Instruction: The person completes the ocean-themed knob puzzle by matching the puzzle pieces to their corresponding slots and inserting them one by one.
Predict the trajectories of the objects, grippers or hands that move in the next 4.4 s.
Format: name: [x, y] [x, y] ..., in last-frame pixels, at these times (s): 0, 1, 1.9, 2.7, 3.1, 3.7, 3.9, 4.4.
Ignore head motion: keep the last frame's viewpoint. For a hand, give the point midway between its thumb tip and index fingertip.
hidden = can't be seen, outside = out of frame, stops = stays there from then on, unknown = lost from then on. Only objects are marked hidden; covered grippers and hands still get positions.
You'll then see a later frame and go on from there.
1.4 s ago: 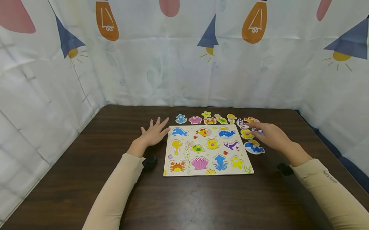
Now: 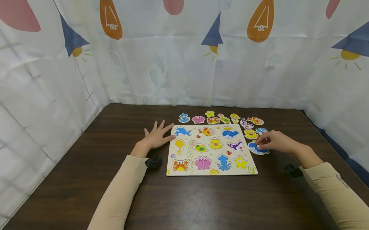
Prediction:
blue whale puzzle piece: [258, 148] [258, 145] [246, 138] [235, 133] [232, 133] stops
right hand: [253, 149] [254, 145] [241, 138] [232, 134] [228, 133] [225, 134] stops

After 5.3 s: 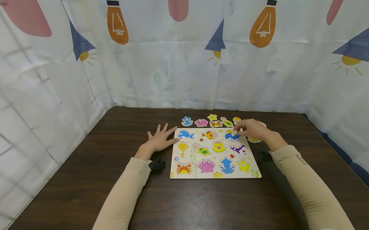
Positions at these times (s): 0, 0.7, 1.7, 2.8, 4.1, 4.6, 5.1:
yellow octopus puzzle piece: [254, 140] [254, 140] [254, 137] [255, 135] [234, 141] [224, 145] [219, 147]
right hand: [231, 134] [245, 129] [248, 137] [251, 136] [229, 141] [219, 146] [214, 147]

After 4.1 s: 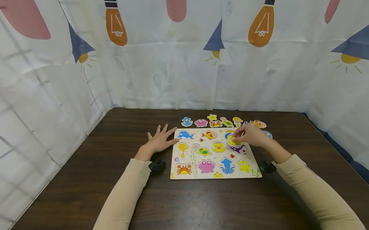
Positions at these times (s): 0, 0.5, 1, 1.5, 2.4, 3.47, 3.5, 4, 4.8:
yellow octopus puzzle piece: [234, 141] [224, 145] [219, 147] stops
right hand: [229, 141] [219, 146] [214, 147] [213, 148] [212, 148] [232, 127] [233, 126] [248, 123] [262, 133]

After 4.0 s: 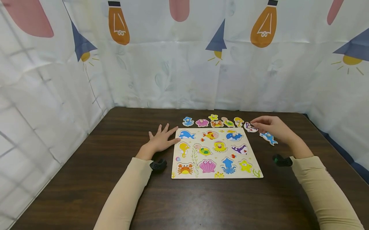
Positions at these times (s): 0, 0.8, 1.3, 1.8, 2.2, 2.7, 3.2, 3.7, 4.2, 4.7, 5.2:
light blue dolphin puzzle piece: [268, 137] [268, 137] [268, 137] [268, 137] [267, 134] [254, 132] [235, 131] [218, 128] [204, 129] [192, 133] [185, 135]
right hand: [249, 124] [263, 133] [264, 136] [265, 136] [263, 133] [248, 131] [231, 130] [214, 129] [200, 130] [188, 133] [180, 134]

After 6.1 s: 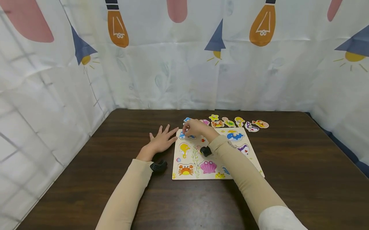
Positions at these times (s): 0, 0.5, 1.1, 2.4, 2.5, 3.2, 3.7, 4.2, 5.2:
right hand: [179, 136] [179, 135] [183, 129] [237, 119] [240, 119] [248, 127] [246, 128] stops

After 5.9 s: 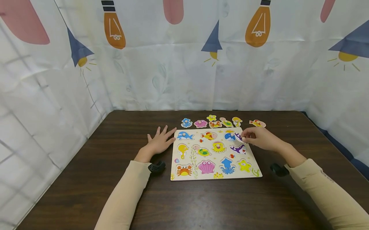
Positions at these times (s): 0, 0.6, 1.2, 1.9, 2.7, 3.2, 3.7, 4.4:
purple orca puzzle piece: [240, 138] [238, 149] stops
right hand: [238, 141] [236, 151] [235, 154] [235, 153] [234, 153] [234, 152] [235, 152] [247, 128]

